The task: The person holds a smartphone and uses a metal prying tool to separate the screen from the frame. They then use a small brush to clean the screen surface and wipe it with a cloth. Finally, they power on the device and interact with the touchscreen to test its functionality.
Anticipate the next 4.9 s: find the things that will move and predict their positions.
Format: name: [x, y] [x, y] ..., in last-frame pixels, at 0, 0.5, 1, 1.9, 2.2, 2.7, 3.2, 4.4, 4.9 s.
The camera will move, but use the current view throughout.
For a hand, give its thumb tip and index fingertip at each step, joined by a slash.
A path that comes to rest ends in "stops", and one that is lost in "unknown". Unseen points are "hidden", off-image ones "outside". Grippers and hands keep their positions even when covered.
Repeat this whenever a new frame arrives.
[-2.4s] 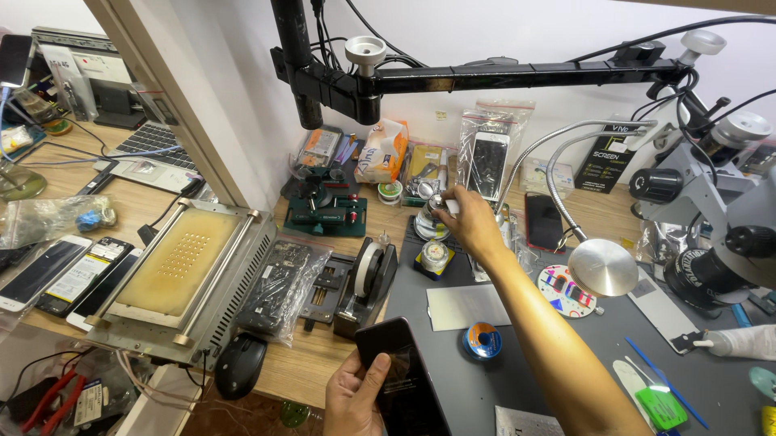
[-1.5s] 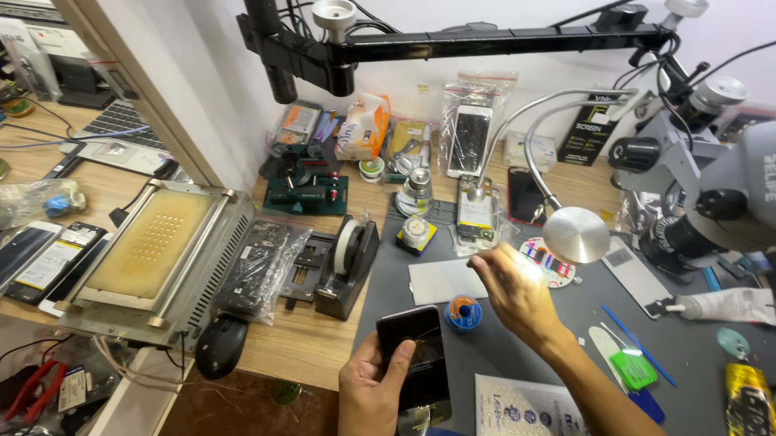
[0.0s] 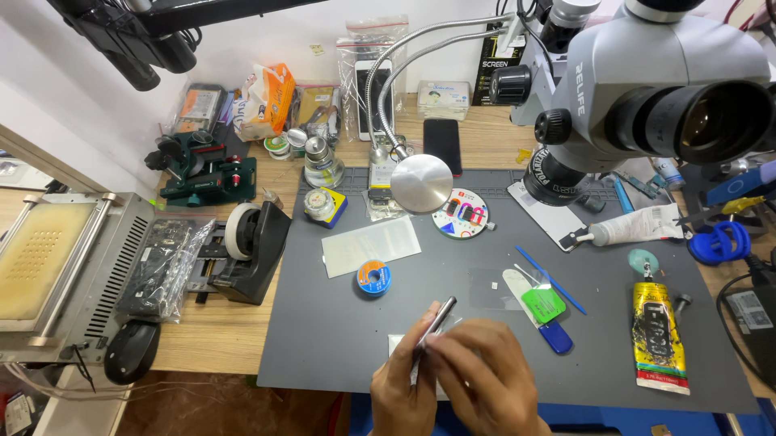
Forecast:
black smartphone with purple back: [429, 337] [425, 339] [422, 343] [426, 344] [432, 341] [441, 342] [442, 346] [409, 387] [402, 409]
white cleaning wipe: hidden hidden [450, 311] [426, 341] [418, 352] [422, 358] [427, 359] hidden [415, 342]
clear screen film with gold print: hidden hidden hidden hidden hidden hidden hidden [405, 406] [394, 426]
left hand: [434, 355]/[430, 325] [430, 355]/[426, 328] [434, 358]/[428, 333] [432, 360]/[428, 333] [428, 362]/[435, 324] [433, 365]/[439, 332] [434, 373]/[441, 337] [417, 356]/[427, 335] [430, 382]/[440, 370]
right hand: [437, 363]/[434, 345] [444, 362]/[436, 344] [459, 328]/[457, 314] [452, 350]/[445, 336] [431, 378]/[424, 356] [443, 396]/[427, 367] [443, 387]/[432, 367] [443, 339]/[427, 327] [440, 354]/[417, 348]

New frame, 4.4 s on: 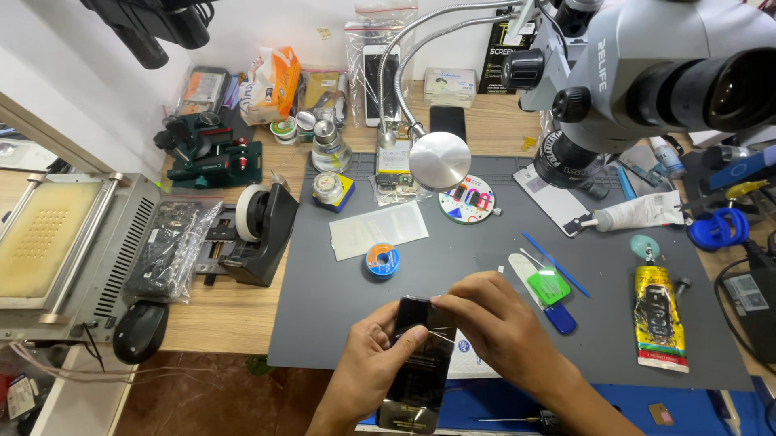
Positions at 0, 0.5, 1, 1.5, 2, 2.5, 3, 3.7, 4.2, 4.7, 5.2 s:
black smartphone with purple back: [418, 365] [412, 385] [400, 379] [418, 325] [416, 326] [390, 372] [384, 359] [392, 366] [393, 370] [394, 372] [396, 366]
white cleaning wipe: hidden [424, 321] [414, 318] hidden hidden hidden [467, 292] [440, 312] [441, 312] [445, 313] [449, 313]
clear screen film with gold print: [415, 383] [403, 401] [391, 397] [388, 394] [386, 392] [383, 389] [380, 381] [387, 383] [388, 385] [390, 386] [392, 379]
left hand: [427, 335]/[436, 316] [439, 361]/[449, 349] [428, 353]/[432, 352] [415, 345]/[422, 343] [424, 339]/[428, 324] [417, 344]/[426, 337] [390, 323]/[409, 312] [399, 337]/[416, 301] [400, 340]/[416, 308] [402, 344]/[422, 315] [401, 335]/[418, 306]
right hand: [454, 318]/[439, 306] [451, 332]/[428, 327] [433, 338]/[421, 325] [420, 351]/[412, 335] [435, 317]/[430, 301] [454, 341]/[440, 336] [476, 304]/[469, 293] [454, 329]/[435, 325] [446, 322]/[433, 321] [442, 330]/[416, 314] [445, 343]/[431, 335]

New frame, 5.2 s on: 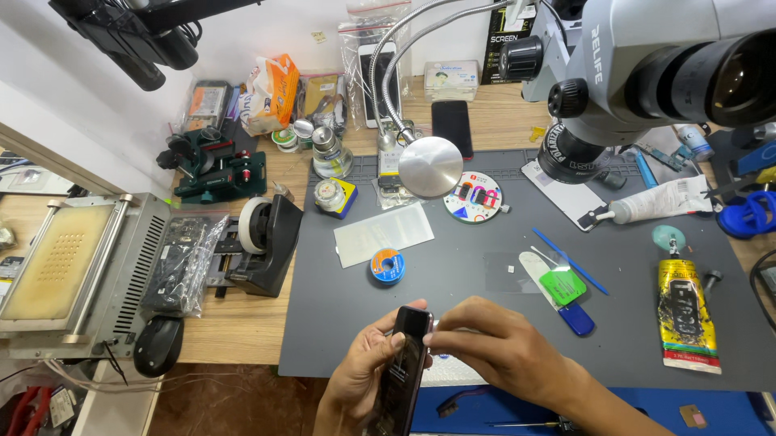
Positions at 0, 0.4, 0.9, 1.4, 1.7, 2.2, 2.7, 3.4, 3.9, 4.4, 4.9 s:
black smartphone with purple back: [401, 374] [397, 363] [410, 344] [411, 341] [418, 313] [424, 320] [422, 332] [414, 322] [423, 316] [431, 303] [390, 315]
white cleaning wipe: [430, 335] [497, 279] [499, 289] stops
clear screen film with gold print: [398, 388] [393, 379] [416, 364] hidden hidden hidden hidden hidden hidden hidden hidden
left hand: [405, 343]/[423, 311] [399, 329]/[417, 298] [407, 342]/[393, 303] [409, 349]/[398, 309] [412, 320]/[413, 285] [416, 286]/[423, 279] [402, 281]/[422, 278] [433, 309]/[430, 302] [426, 320]/[430, 308] [423, 317]/[419, 330] [391, 334]/[387, 321]
right hand: [446, 353]/[430, 346] [488, 307]/[488, 300] [438, 328]/[432, 309] [439, 327]/[438, 319] [445, 303]/[442, 297] [422, 289]/[429, 289] [417, 299]/[408, 283] [441, 300]/[433, 297] [463, 288]/[451, 287] [449, 315]/[455, 289] [446, 270]/[443, 285]

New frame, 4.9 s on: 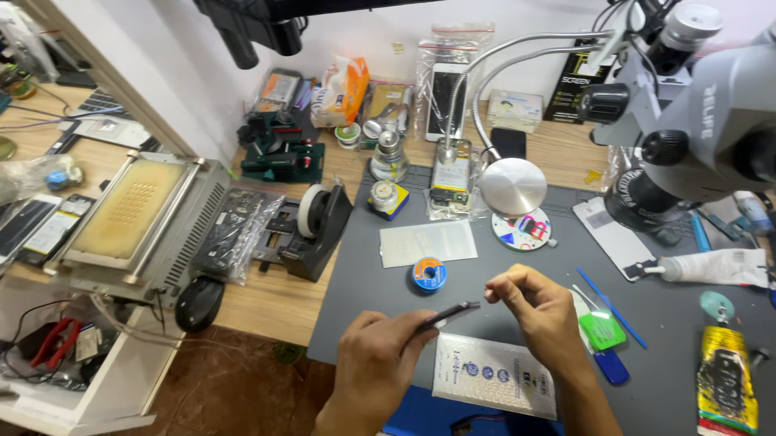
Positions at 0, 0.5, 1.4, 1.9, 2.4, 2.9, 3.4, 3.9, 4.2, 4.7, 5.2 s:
black smartphone with purple back: [436, 320] [221, 311] [235, 312] [343, 352] [434, 354] [448, 354] [454, 353] [439, 364] [450, 353] [304, 314] [242, 318]
clear screen film with gold print: hidden [237, 328] [250, 333] [332, 373] hidden hidden hidden hidden hidden [311, 339] [259, 334]
left hand: [435, 339]/[433, 324] [202, 316]/[202, 306] [216, 314]/[220, 296] [342, 365]/[345, 347] [425, 374]/[416, 372] [437, 373]/[426, 371] [443, 370]/[437, 367] [442, 368]/[455, 366] [444, 372]/[449, 353] [292, 311]/[299, 308] [217, 319]/[224, 306]
right hand: [497, 287]/[490, 301] [297, 251]/[303, 256] [297, 271]/[299, 278] [405, 304]/[405, 304] [467, 362]/[467, 360] [478, 349]/[474, 345] [479, 346]/[482, 355] [477, 352]/[478, 328] [478, 367]/[465, 348] [384, 294]/[380, 281] [304, 249]/[305, 256]

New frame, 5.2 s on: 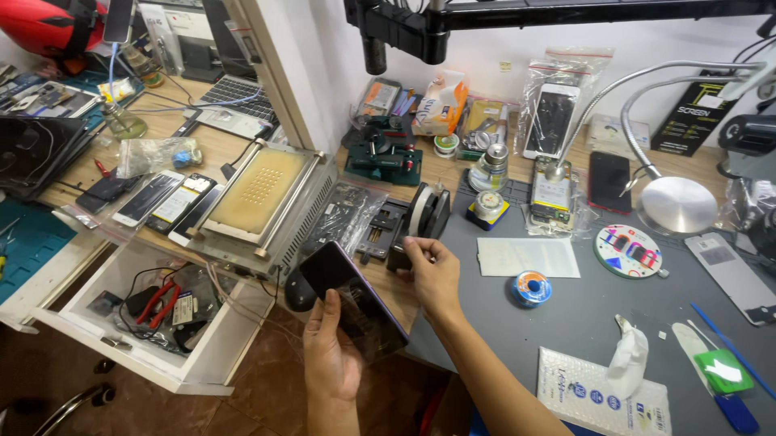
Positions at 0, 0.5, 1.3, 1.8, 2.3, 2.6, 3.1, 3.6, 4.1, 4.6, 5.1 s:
black smartphone with purple back: [353, 302] [361, 307] [471, 362] [521, 371] [526, 368] [520, 372] [544, 386] [542, 387] [540, 359] [549, 342] [527, 308]
clear screen film with gold print: [367, 320] [371, 324] [479, 380] [540, 390] [547, 385] [539, 392] [565, 400] [566, 390] [568, 379] [588, 358] [729, 328]
left hand: [333, 300]/[337, 289] [339, 302]/[350, 290] [468, 340]/[484, 339] [522, 360]/[515, 345] [529, 363]/[518, 345] [520, 362]/[512, 346] [547, 383]/[559, 375] [542, 382]/[542, 390] [531, 342]/[532, 331] [503, 301]/[550, 309] [507, 298]/[528, 289]
right hand: [410, 245]/[407, 253] [401, 265]/[400, 273] [575, 328]/[574, 283] [619, 347]/[605, 307] [596, 342]/[597, 347] [603, 345]/[593, 346] [594, 371]/[573, 335] [598, 345]/[586, 337] [641, 349]/[602, 309] [576, 341]/[568, 340] [745, 350]/outside

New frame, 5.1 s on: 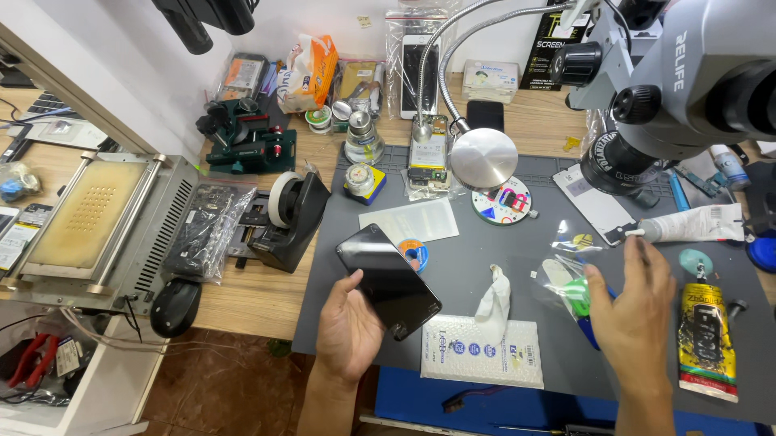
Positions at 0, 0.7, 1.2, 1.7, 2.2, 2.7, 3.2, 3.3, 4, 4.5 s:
black smartphone with purple back: [388, 281] [413, 275] [418, 277] [425, 277] [414, 283] [415, 288] [422, 289] [422, 289] [425, 287] [425, 283]
left hand: [362, 276]/[392, 261] [385, 272]/[427, 263] [385, 270]/[435, 267] [382, 270]/[432, 261] [375, 275]/[430, 260] [378, 281]/[431, 270] [383, 283]/[426, 267] [383, 282]/[427, 269] [388, 282]/[431, 269] [389, 280]/[429, 269]
right hand: [592, 277]/[634, 245] [449, 324]/[451, 311] [449, 324]/[455, 311] [454, 324]/[459, 306] [482, 326]/[465, 289] [476, 326]/[454, 286] [480, 326]/[462, 285] [482, 327]/[466, 284] [482, 327]/[463, 286] [477, 329]/[462, 279]

